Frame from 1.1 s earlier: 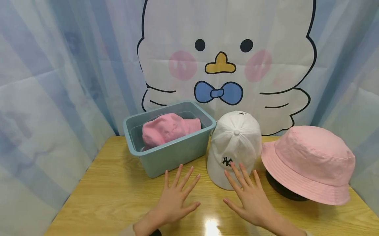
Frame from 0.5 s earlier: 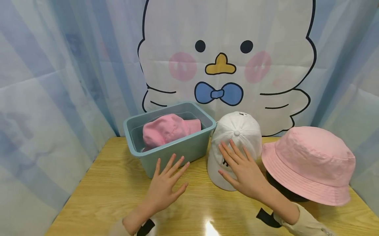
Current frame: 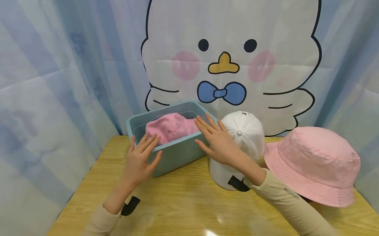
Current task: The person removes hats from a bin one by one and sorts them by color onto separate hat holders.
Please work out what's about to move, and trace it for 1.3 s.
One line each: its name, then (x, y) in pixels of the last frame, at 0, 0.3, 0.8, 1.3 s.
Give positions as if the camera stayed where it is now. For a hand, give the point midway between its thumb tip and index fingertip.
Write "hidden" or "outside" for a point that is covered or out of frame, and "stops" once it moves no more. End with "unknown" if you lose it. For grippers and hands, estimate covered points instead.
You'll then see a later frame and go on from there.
left hand: (163, 145) (150, 137) stops
right hand: (196, 130) (179, 124) (166, 125) (168, 123)

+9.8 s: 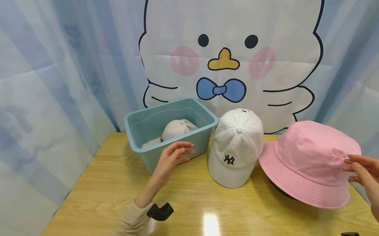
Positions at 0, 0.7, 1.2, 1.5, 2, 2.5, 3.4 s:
off-white Colorado baseball cap: (177, 130) (177, 130) (177, 130) (177, 130) (174, 130) (174, 131) (181, 118)
left hand: (190, 146) (153, 130) (153, 137) stops
right hand: (348, 158) (234, 137) (187, 124) (180, 120) (181, 122) (182, 123) (181, 101)

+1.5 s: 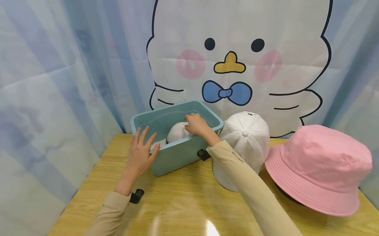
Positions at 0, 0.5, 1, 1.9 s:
off-white Colorado baseball cap: (179, 132) (180, 132) (180, 133) (188, 120)
right hand: (186, 122) (187, 124) (188, 125) (187, 104)

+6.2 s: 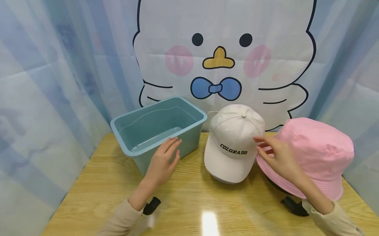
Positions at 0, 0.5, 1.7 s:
left hand: (181, 146) (202, 158) (210, 166)
right hand: (254, 144) (251, 169) (245, 174)

